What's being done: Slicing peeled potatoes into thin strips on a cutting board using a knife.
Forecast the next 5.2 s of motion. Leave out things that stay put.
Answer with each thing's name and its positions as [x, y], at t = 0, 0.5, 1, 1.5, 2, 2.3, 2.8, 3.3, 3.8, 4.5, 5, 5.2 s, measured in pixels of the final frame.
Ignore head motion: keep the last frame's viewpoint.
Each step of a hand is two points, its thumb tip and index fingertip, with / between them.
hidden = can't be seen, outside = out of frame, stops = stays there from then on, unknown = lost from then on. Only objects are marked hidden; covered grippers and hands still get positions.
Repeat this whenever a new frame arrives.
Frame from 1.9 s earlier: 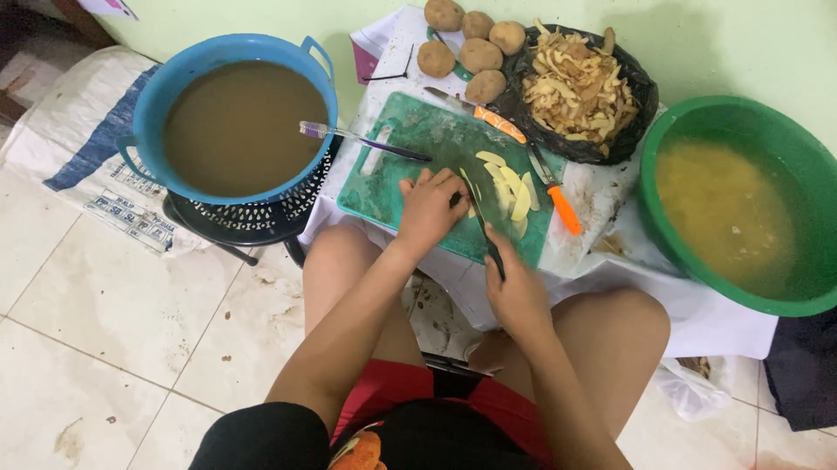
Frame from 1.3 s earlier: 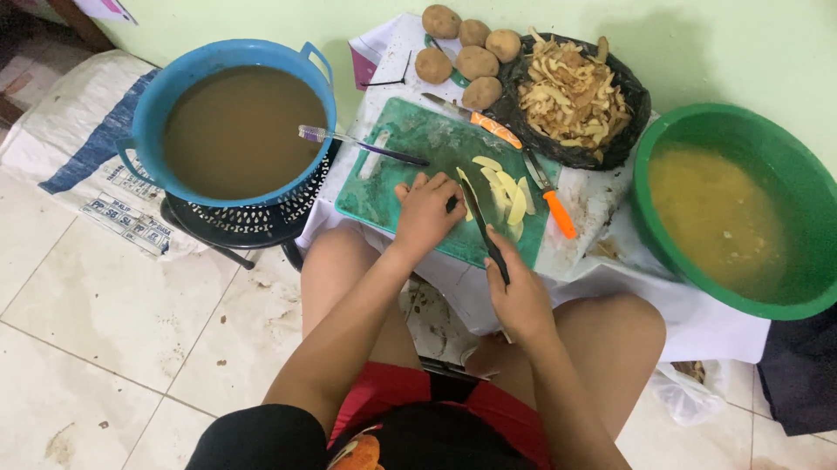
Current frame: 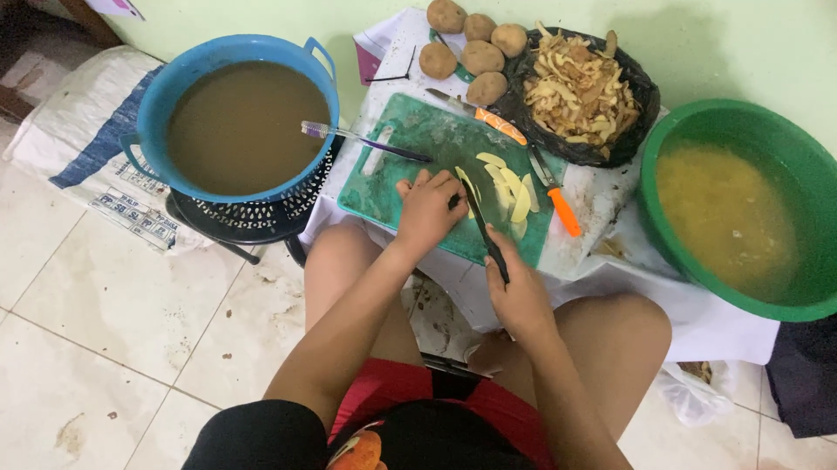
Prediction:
black-handled kitchen knife: [485, 236] [481, 231] [492, 238] [480, 229] [493, 257] [500, 253] [486, 240] [478, 230] [496, 242] [495, 247] [517, 276] [539, 264]
left hand: [464, 202]/[461, 199] [463, 202]/[459, 200] [465, 200]/[461, 198] [463, 202]/[460, 201] [464, 199]/[461, 200] [461, 199]/[458, 199] [464, 202]/[459, 199] [463, 205]/[460, 201] [463, 199]/[460, 201] [483, 215]/[481, 214] [478, 215]/[480, 214] [468, 192]/[463, 197]
right hand: [492, 259]/[491, 229] [486, 255]/[485, 225] [496, 264]/[496, 232] [487, 253]/[486, 225] [500, 285]/[498, 252] [504, 278]/[506, 246] [489, 264]/[489, 233] [482, 254]/[483, 225] [500, 265]/[502, 236] [502, 274]/[495, 246] [526, 321]/[520, 284] [558, 286]/[548, 259]

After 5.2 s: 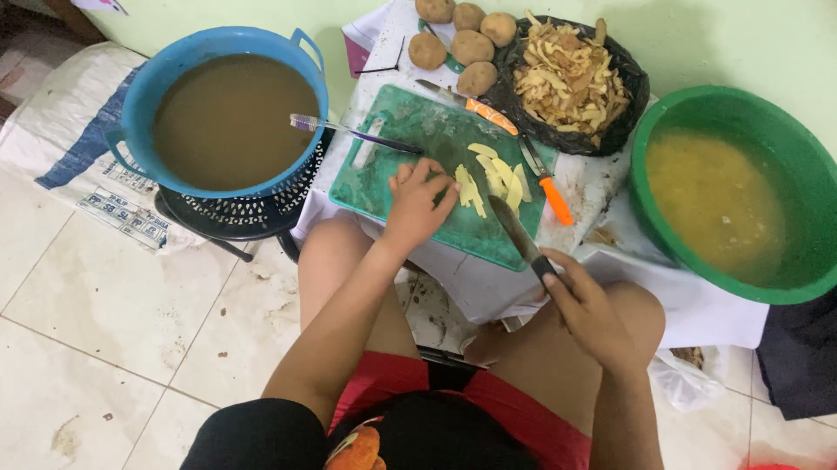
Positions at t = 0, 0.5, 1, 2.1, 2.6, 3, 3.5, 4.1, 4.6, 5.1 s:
black-handled kitchen knife: [532, 256] [516, 239] [519, 237] [720, 230] [700, 215] [776, 226] [778, 232] [707, 208] [715, 200] [711, 210]
left hand: [460, 185]/[455, 190] [458, 194]/[457, 194] [446, 176]/[451, 172] [452, 181]/[453, 172] [453, 181]/[453, 173] stops
right hand: [551, 278]/[541, 251] [530, 243]/[522, 231] [535, 240]/[524, 228] [720, 244]/[726, 227] [703, 223]/[700, 211] [780, 240]/[787, 231] [772, 246]/[780, 237] [722, 223]/[716, 211] [729, 219]/[732, 202] [709, 247]/[724, 210]

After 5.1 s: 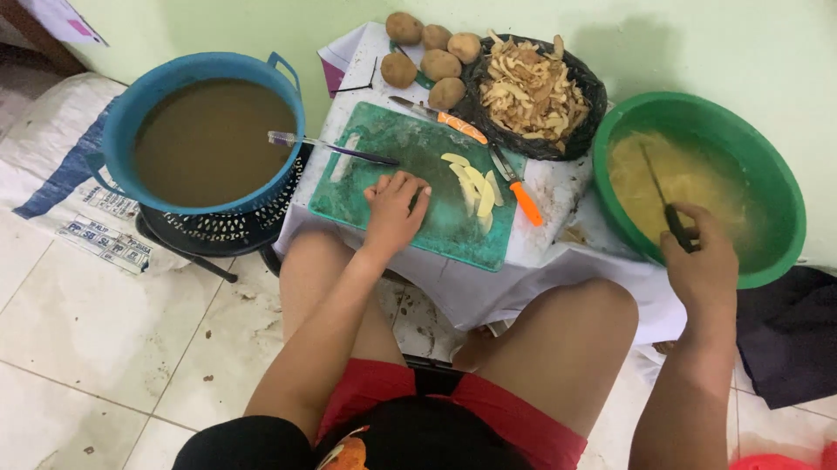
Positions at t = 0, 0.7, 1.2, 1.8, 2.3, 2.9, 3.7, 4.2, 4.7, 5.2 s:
black-handled kitchen knife: [667, 206] [531, 235] [527, 232] [527, 232] [519, 233] [470, 252] [458, 241] [451, 233] [463, 247] [455, 242]
peeled potato slice cut into strips: hidden hidden hidden [469, 186] [432, 200] stops
left hand: [426, 193]/[427, 187] [433, 191]/[429, 179] [484, 188]/[478, 173] [482, 193]/[477, 190] [435, 190]/[426, 169] [427, 206]/[426, 188] [430, 215]/[434, 211] stops
right hand: [667, 241]/[678, 205] [535, 261]/[541, 241] [534, 258]/[535, 240] [533, 258]/[534, 239] [527, 254]/[528, 235] [474, 274]/[473, 253] [464, 256]/[462, 231] [454, 245]/[453, 223] [466, 263]/[465, 239] [460, 258]/[458, 234]

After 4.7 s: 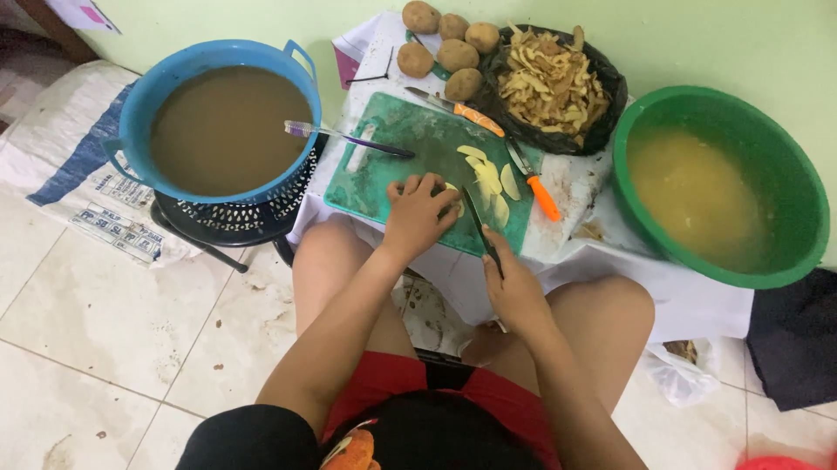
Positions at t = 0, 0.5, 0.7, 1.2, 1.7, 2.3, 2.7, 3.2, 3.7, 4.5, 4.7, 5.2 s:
black-handled kitchen knife: [485, 239] [477, 234] [473, 226] [482, 236] [474, 231] [478, 239] [475, 233] [469, 221] [474, 223] [470, 223] [467, 219] [479, 240]
right hand: [489, 255]/[487, 232] [482, 250]/[480, 226] [478, 239]/[474, 217] [486, 253]/[484, 226] [477, 245]/[475, 221] [483, 256]/[480, 231] [479, 247]/[474, 222] [475, 236]/[474, 214] [481, 240]/[479, 218] [476, 240]/[474, 216] [473, 230]/[469, 208] [485, 260]/[483, 236]

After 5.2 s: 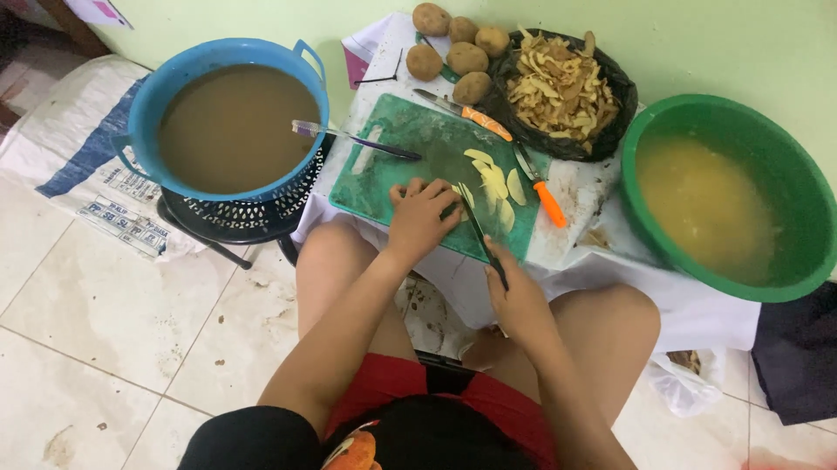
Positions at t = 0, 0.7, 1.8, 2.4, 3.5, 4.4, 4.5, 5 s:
black-handled kitchen knife: [484, 244] [478, 235] [477, 234] [481, 250] [469, 219] [476, 236] [473, 234] [474, 241]
right hand: [489, 264]/[488, 240] [483, 251]/[480, 230] [482, 252]/[479, 226] [485, 265]/[482, 234] [473, 235]/[470, 209] [479, 257]/[478, 230] [478, 254]/[477, 228] [481, 265]/[478, 240]

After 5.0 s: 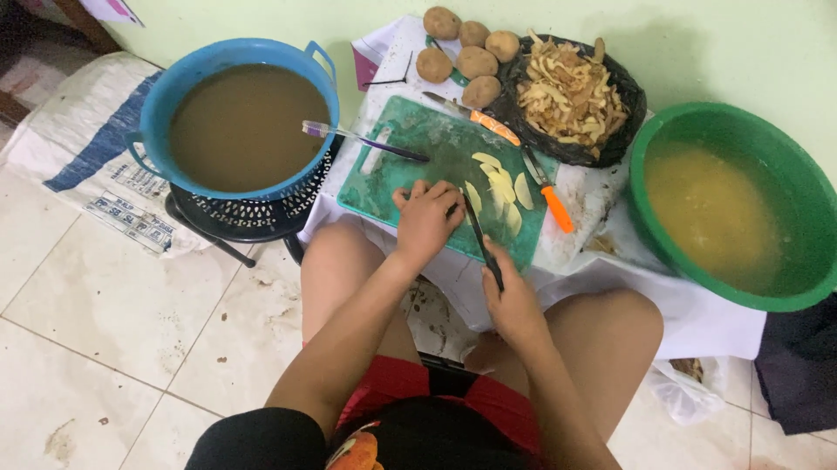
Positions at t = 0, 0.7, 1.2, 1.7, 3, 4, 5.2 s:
black-handled kitchen knife: [483, 245] [484, 240] [482, 239] [494, 252] [515, 256] [527, 261] [504, 254]
left hand: [464, 205]/[463, 203] [463, 206]/[463, 203] [461, 207]/[460, 205] [465, 203]/[463, 202] [468, 244]/[454, 230] [473, 201]/[469, 195] [455, 215]/[447, 212]
right hand: [489, 269]/[487, 245] [489, 262]/[487, 235] [485, 255]/[483, 227] [497, 266]/[499, 241] [525, 261]/[523, 246] [538, 265]/[532, 252] [509, 265]/[504, 247]

